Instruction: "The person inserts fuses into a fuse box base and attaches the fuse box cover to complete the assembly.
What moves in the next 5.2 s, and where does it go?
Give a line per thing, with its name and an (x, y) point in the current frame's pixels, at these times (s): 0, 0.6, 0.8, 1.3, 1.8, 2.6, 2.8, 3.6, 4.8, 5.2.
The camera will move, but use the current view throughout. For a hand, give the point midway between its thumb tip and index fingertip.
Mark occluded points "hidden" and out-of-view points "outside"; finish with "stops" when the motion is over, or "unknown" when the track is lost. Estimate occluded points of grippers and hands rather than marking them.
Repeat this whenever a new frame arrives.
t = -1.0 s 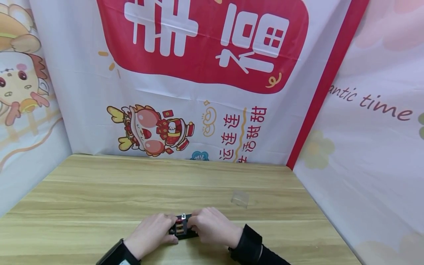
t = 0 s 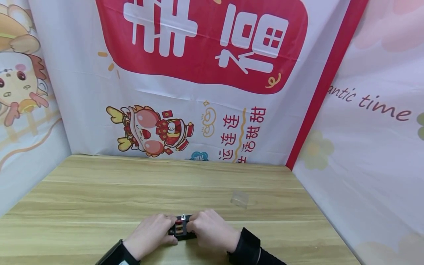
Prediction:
right hand: (191, 231) (188, 228) (187, 228) (187, 228) (187, 229) (187, 229) (187, 229) (189, 226) (231, 195) (238, 197)

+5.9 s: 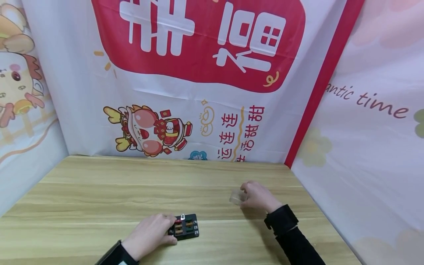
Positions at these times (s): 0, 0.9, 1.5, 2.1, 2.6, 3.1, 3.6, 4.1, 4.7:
clear plastic fuse box cover: (238, 197) (237, 198) (236, 196) (233, 196) (229, 196) (216, 202) (208, 208) (201, 211) (193, 217)
left hand: (173, 234) (174, 234) (175, 233) (178, 227) (181, 218) (183, 214) (184, 213) (185, 214) (188, 217)
right hand: (238, 197) (237, 198) (235, 196) (233, 195) (228, 196) (216, 200) (208, 207) (202, 209) (194, 215)

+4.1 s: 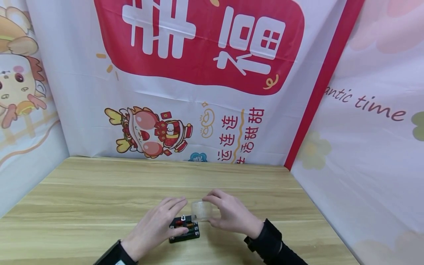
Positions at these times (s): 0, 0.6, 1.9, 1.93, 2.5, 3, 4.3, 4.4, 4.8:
clear plastic fuse box cover: (201, 211) (193, 218) (184, 224) (184, 225) (184, 226) stops
left hand: (185, 214) (188, 218) (179, 228) (179, 228) (179, 230) stops
right hand: (202, 210) (195, 216) (186, 225) (186, 225) (184, 227) stops

